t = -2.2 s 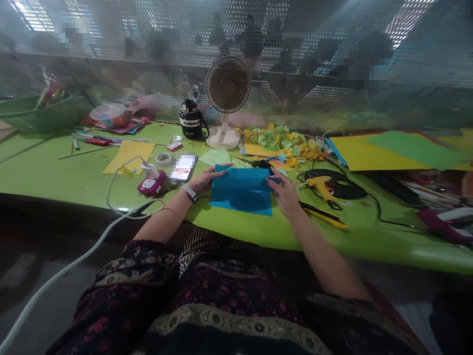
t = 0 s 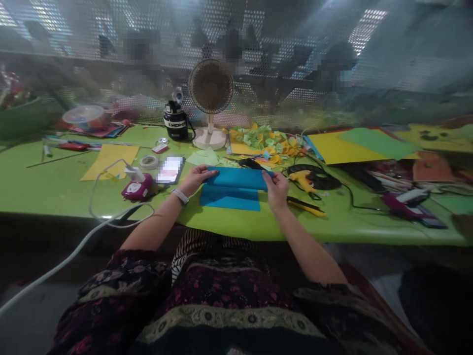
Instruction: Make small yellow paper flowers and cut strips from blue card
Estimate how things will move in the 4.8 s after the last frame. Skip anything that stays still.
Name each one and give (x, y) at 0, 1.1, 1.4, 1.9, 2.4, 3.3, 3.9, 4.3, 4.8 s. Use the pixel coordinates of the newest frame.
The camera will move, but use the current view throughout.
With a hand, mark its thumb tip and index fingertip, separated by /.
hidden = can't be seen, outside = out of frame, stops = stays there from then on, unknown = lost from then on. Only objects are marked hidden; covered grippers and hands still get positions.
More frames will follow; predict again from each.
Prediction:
left hand: (217, 172)/(215, 170) (218, 173)/(213, 172) (217, 176)/(208, 176) (210, 186)/(205, 184) (208, 184)/(207, 173) (229, 183)/(220, 180) (214, 185)/(213, 175) (205, 188)/(202, 175) (213, 184)/(212, 180)
right hand: (264, 171)/(265, 177) (263, 171)/(264, 177) (257, 173)/(260, 179) (245, 186)/(251, 188) (247, 187)/(251, 179) (233, 185)/(236, 185) (250, 186)/(249, 185) (252, 187)/(254, 185) (240, 185)/(245, 186)

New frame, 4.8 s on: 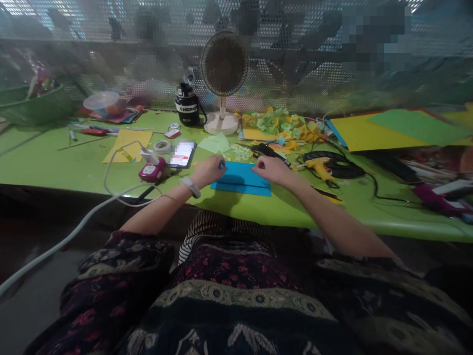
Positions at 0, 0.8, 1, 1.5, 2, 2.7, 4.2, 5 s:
yellow and black utility knife: (325, 196) hidden hidden hidden hidden (309, 189) (293, 187) (286, 184)
left hand: (223, 170)/(222, 167) (233, 183)/(227, 183) (233, 183)/(227, 183) (259, 189)/(246, 189) (225, 188)/(210, 187) (230, 174)/(226, 171) unknown
right hand: (252, 172)/(257, 173) (242, 189)/(256, 189) (259, 191)/(271, 191) (260, 192)/(272, 191) (265, 191)/(277, 192) (300, 181)/(303, 179) (283, 188)/(281, 184) (275, 187)/(271, 183)

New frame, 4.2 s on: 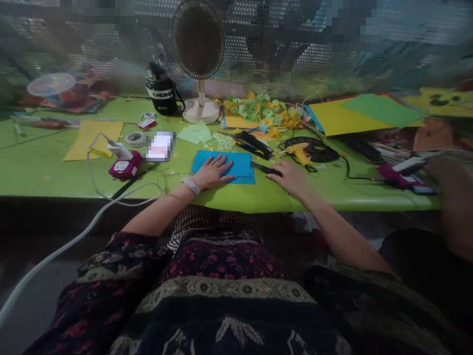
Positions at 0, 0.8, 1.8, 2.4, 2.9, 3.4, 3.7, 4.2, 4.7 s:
yellow and black utility knife: (275, 173) (267, 170) (273, 170) (268, 173) (263, 175) (262, 176) (255, 175) stops
right hand: (266, 174)/(265, 171) (259, 174)/(255, 170) (270, 174)/(265, 169) (270, 176)/(263, 171) (266, 178)/(259, 173) (261, 179)/(255, 174) (257, 177)/(250, 172) (257, 177)/(250, 173) (252, 178)/(246, 173)

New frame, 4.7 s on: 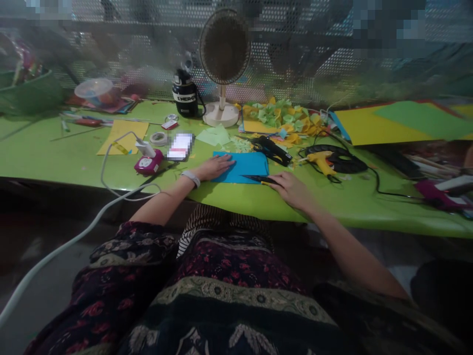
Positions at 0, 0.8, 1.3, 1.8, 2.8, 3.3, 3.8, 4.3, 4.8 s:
blue card strip: hidden hidden hidden hidden hidden hidden hidden (270, 154) (301, 140)
yellow and black utility knife: (268, 180) (264, 179) (258, 177) (252, 179) (237, 177) (297, 182) (304, 177) (317, 185) (317, 185)
left hand: (226, 168)/(233, 162) (231, 169)/(235, 162) (222, 167)/(225, 164) (222, 166)/(225, 165) (222, 166)/(226, 165) (221, 169)/(222, 160) (223, 164)/(223, 159) (236, 145)/(236, 132) (224, 157)/(224, 155)
right hand: (269, 184)/(262, 178) (268, 182)/(261, 177) (260, 181)/(253, 177) (253, 181)/(248, 177) (238, 180)/(233, 176) (295, 186)/(288, 180) (292, 175)/(292, 162) (279, 152)/(279, 159) (310, 122)/(306, 127)

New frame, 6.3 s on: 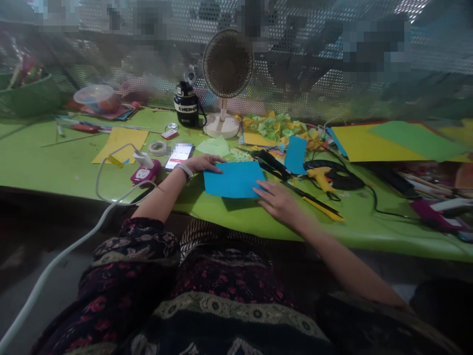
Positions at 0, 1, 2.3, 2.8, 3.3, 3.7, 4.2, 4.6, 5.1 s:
blue card sheet: (234, 179) (243, 186) (241, 191) (242, 193) (242, 194) (237, 196) (234, 196) (235, 194) (240, 186)
left hand: (222, 173)/(229, 165) (248, 210)/(252, 185) (250, 216)/(249, 188) (251, 215)/(249, 190) (251, 215)/(249, 190) (248, 214)/(250, 189) (246, 215)/(248, 191) (245, 220)/(248, 189) (219, 216)/(220, 182)
right hand: (258, 200)/(251, 190) (258, 181)/(258, 185) (248, 207)/(250, 181) (249, 207)/(250, 184) (249, 208)/(249, 184) (247, 210)/(249, 189) (245, 211)/(247, 190) (245, 212)/(248, 190) (264, 219)/(262, 190)

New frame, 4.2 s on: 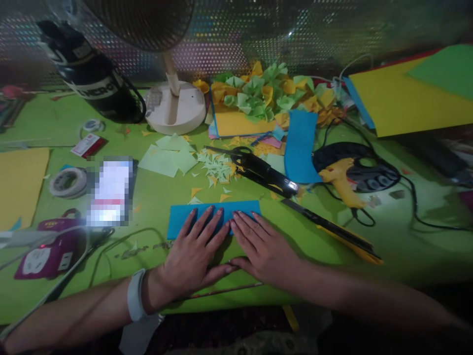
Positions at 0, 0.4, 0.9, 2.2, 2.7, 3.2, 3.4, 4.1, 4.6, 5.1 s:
blue card sheet: (215, 218) (215, 218) (217, 216) (218, 210) (222, 206) (218, 204) (229, 208) (225, 206) (227, 206) (220, 206)
left hand: (233, 268)/(231, 223) (232, 279)/(230, 221) (191, 285)/(186, 220) (207, 221)/(201, 227) (248, 269)/(240, 258) (308, 205)/(297, 204) (224, 199)/(217, 201) (218, 212)/(203, 211) (224, 217)/(202, 219) (207, 222)/(184, 224)
right hand: (231, 259)/(229, 223) (231, 262)/(230, 222) (258, 260)/(252, 217) (208, 223)/(223, 220) (246, 221)/(265, 217) (239, 219)/(256, 217) (244, 230)/(266, 219) (234, 224)/(255, 215) (235, 220)/(253, 215) (236, 219)/(254, 213)

